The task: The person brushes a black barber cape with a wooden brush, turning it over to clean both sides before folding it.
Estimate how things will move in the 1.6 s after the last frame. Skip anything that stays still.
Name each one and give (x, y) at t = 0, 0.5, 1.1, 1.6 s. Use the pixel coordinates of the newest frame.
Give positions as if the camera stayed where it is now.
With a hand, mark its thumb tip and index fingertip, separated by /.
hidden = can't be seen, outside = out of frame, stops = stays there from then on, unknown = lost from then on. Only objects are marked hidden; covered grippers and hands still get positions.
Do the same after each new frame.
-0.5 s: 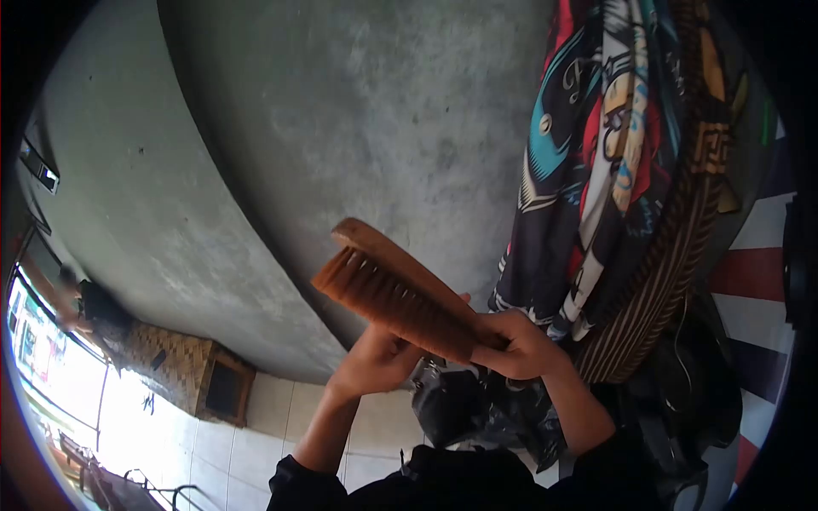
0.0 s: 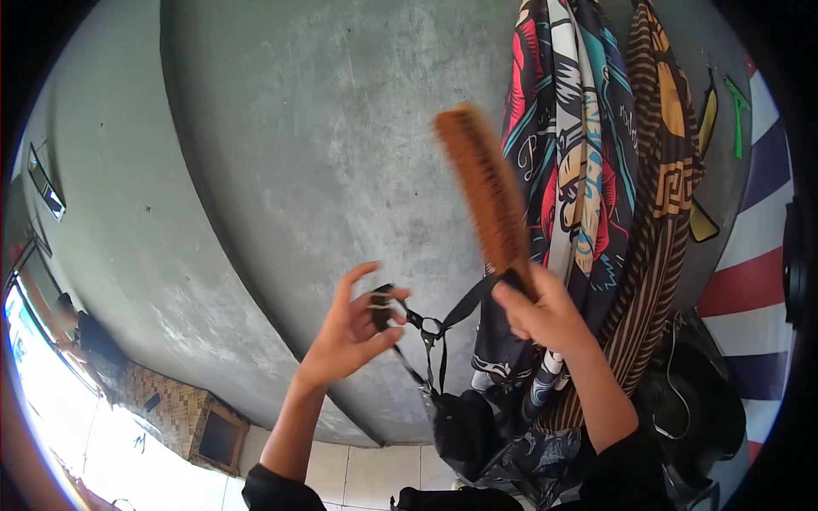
wooden brush: (488, 204) (475, 262) (437, 408) (446, 415)
black barber cape with straps: (461, 424) (439, 427) (407, 399) (407, 417)
left hand: (396, 324)/(388, 287) (358, 336)/(364, 322) (392, 329)/(406, 324) (341, 343)/(350, 335)
right hand: (496, 292)/(497, 286) (490, 322)/(502, 317) (432, 433)/(429, 427) (436, 447)/(429, 441)

